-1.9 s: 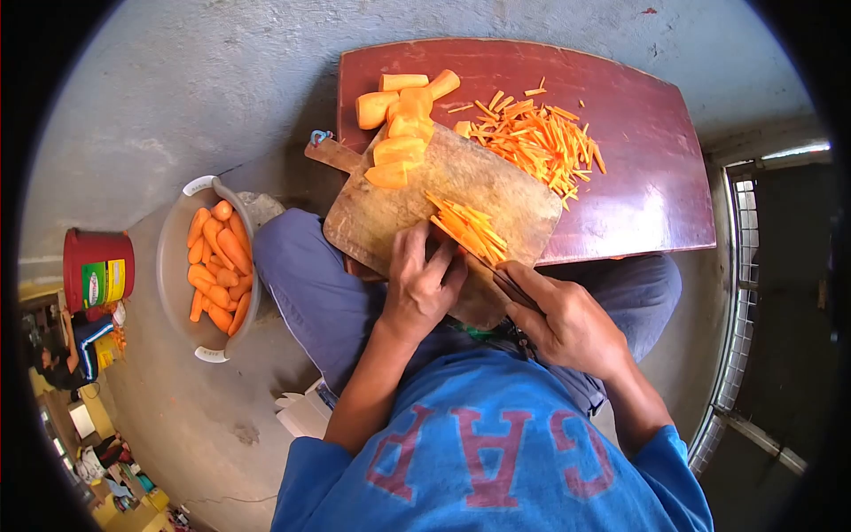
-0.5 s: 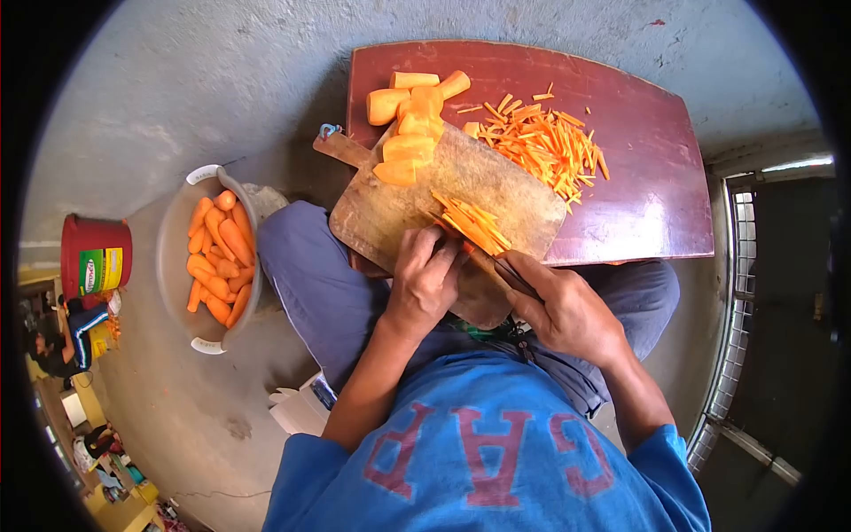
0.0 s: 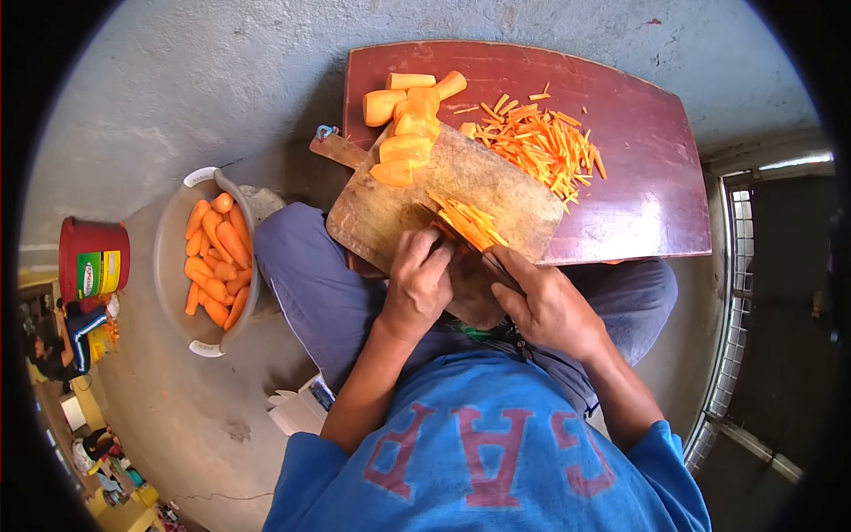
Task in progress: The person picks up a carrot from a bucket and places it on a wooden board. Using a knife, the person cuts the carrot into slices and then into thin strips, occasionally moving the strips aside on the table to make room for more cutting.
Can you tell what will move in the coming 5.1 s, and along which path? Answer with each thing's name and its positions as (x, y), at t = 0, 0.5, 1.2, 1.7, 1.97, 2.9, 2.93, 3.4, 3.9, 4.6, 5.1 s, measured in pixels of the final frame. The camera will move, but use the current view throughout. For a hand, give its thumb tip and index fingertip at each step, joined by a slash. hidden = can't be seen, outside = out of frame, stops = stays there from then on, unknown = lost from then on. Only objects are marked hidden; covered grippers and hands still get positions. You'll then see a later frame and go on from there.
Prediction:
broad kitchen knife: (476, 251) (469, 261) (478, 266) (461, 251) (473, 258) (473, 263) (474, 265) (474, 268) (476, 273) (470, 260) (467, 258)
right hand: (496, 292)/(487, 247) (491, 306)/(481, 257) (498, 306)/(494, 267) (483, 297)/(477, 257) (497, 300)/(485, 256) (491, 302)/(490, 267) (493, 305)/(491, 270) (499, 309)/(493, 271) (500, 315)/(493, 272) (495, 302)/(490, 262) (495, 295)/(485, 252)

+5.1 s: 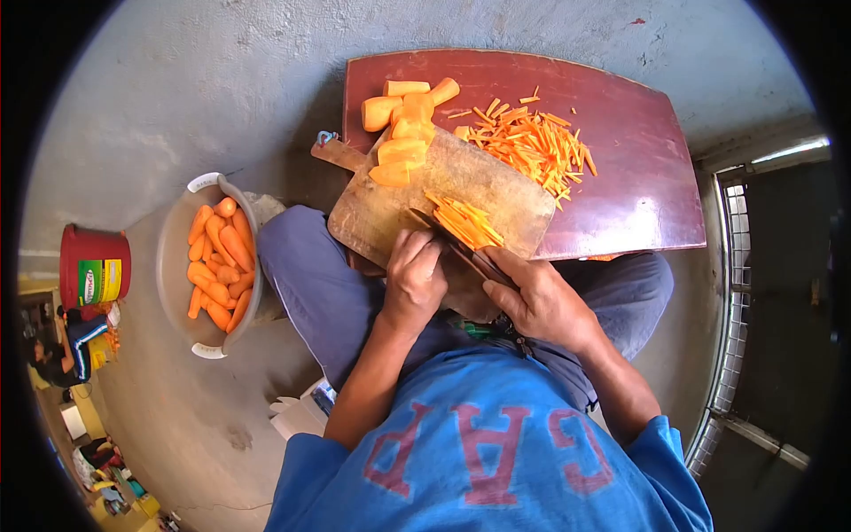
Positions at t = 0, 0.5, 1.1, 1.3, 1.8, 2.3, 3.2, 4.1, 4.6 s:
broad kitchen knife: (463, 250) (466, 241) (577, 126) (552, 145) (544, 160) (544, 161) (503, 238) (484, 229) (484, 230)
bunch of thin carrot strips: (465, 222) (470, 218) (543, 128) hidden hidden hidden hidden hidden hidden
small carrot piece: (463, 133) (463, 133) (463, 133) (463, 133) (468, 129) (473, 125) (467, 206) (463, 219) (460, 222)
left hand: (432, 253)/(442, 241) (416, 232)/(413, 226) (433, 237)/(429, 227) (443, 200)/(440, 182) (462, 136)/(461, 134) (473, 126)/(483, 112) (461, 229)/(471, 208) (447, 226)/(461, 210) (442, 227)/(446, 220)
right hand: (491, 284)/(480, 243) (499, 280)/(487, 253) (591, 146)/(583, 141) (577, 170)/(564, 153) (569, 178)/(551, 175) (565, 184)/(545, 164) (527, 283)/(524, 254) (507, 272)/(502, 241) (508, 276)/(505, 243)

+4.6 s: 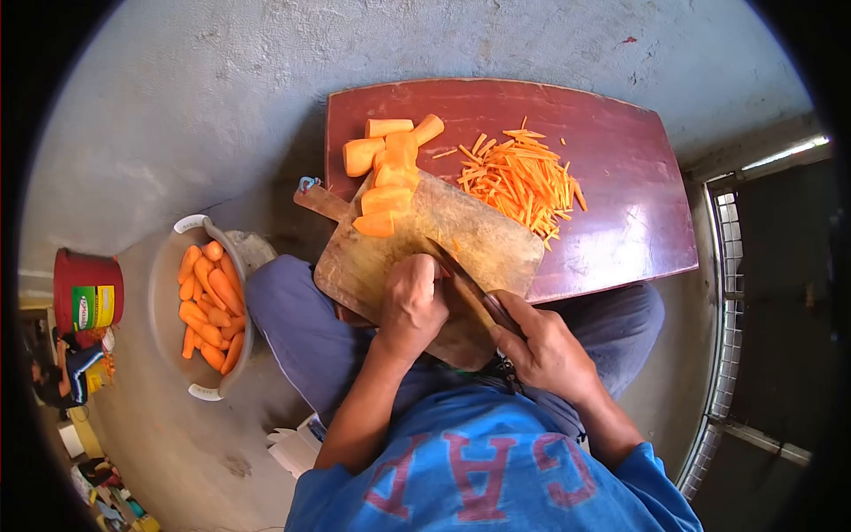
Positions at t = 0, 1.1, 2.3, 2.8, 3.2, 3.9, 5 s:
broad kitchen knife: (471, 287) (496, 261) (564, 235) (541, 213) (513, 223) (508, 224) (507, 229)
stack of carrot slices: (386, 201) (386, 201) (386, 201) (399, 184) (385, 199) (400, 196) (430, 259)
tapered carrot slice: (374, 226) (374, 226) (374, 226) hidden hidden (385, 237) (391, 240)
left hand: (429, 279)/(433, 274) (430, 282)/(425, 284) (535, 198)/(529, 153) (394, 176)/(398, 148) (388, 207)/(379, 173) (406, 205)/(394, 168) (428, 269)/(403, 262)
right hand: (495, 334)/(493, 299) (527, 292)/(519, 279) (568, 282)/(565, 244) (554, 271)/(557, 232) (539, 279)/(538, 238) (533, 283)/(531, 244) (526, 286)/(524, 245)

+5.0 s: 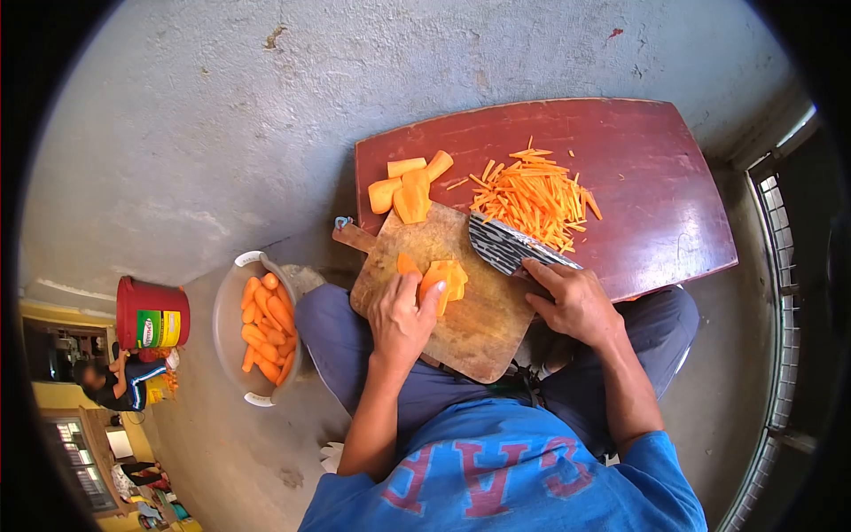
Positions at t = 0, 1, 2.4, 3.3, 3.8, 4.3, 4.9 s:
broad kitchen knife: (509, 247) (509, 248) (479, 290) (522, 236) (536, 246) (505, 294) (486, 315)
stack of carrot slices: (444, 281) (444, 280) (453, 297) (453, 297) (453, 297) (453, 296) (456, 303)
tapered carrot slice: (407, 266) hidden (380, 279) stops
left hand: (441, 289)/(419, 284) (443, 299)/(440, 260) (427, 318)/(421, 278) (467, 203)/(456, 180) (507, 191)/(505, 166) (436, 311)/(435, 274) (458, 326)/(455, 292)
right hand: (534, 300)/(527, 260) (533, 301)/(525, 261) (508, 334)/(504, 301) (554, 286)/(552, 253) (565, 300)/(562, 266) (529, 344)/(531, 309) (510, 361)/(511, 322)

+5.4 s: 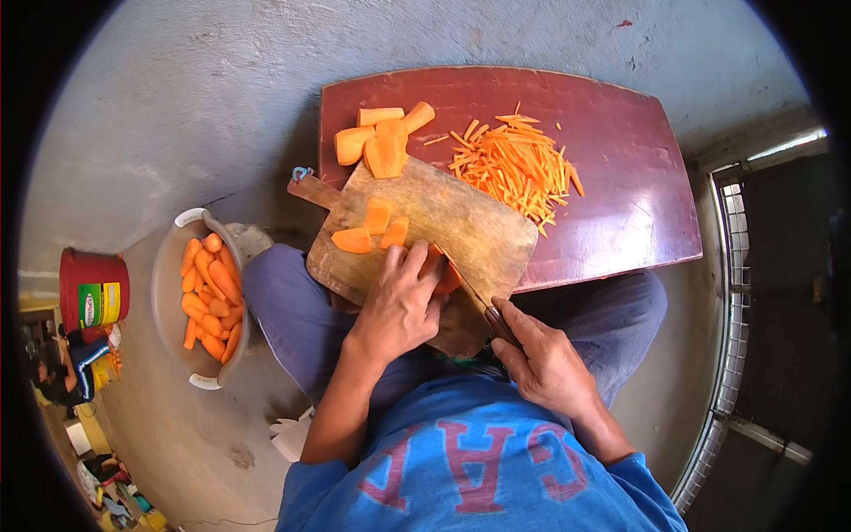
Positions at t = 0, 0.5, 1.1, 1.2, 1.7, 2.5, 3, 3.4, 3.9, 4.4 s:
broad kitchen knife: (473, 293) (471, 293) (470, 292) (462, 285) (469, 294) (458, 293) (458, 296) (455, 298) stops
left hand: (435, 298)/(444, 267) (435, 296)/(439, 270) (431, 296)/(438, 263) (432, 295)/(437, 262) (431, 295)/(439, 261) (431, 295)/(437, 265) (424, 297)/(438, 269) (430, 293)/(439, 267) (421, 293)/(427, 280) (434, 296)/(438, 277)
right hand: (496, 348)/(496, 298) (487, 343)/(489, 307) (484, 341)/(486, 309) (482, 338)/(484, 306) (488, 351)/(488, 314) (479, 343)/(478, 311) stops

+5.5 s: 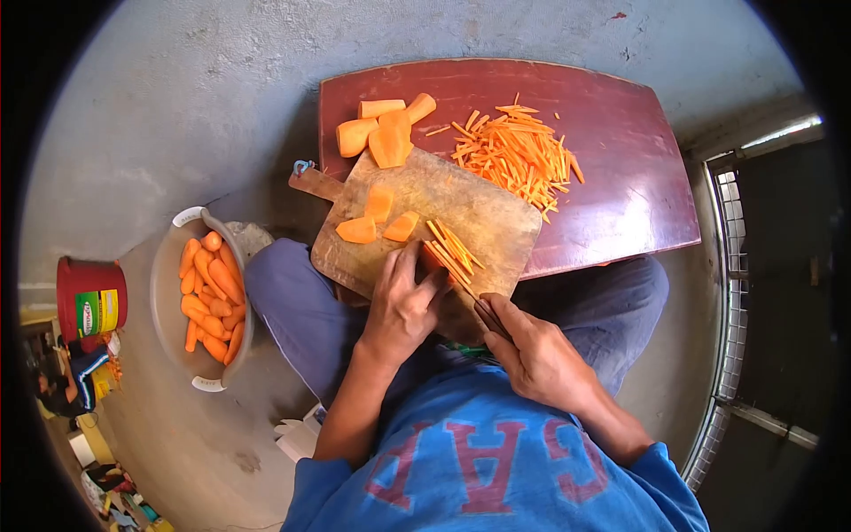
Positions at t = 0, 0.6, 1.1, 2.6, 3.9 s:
broad kitchen knife: (465, 293) (466, 289) (465, 289) (455, 276) (453, 279)
left hand: (439, 284)/(447, 263) (439, 284)/(449, 263) (433, 285)/(446, 264) (438, 290)/(455, 262) (423, 293)/(445, 272)

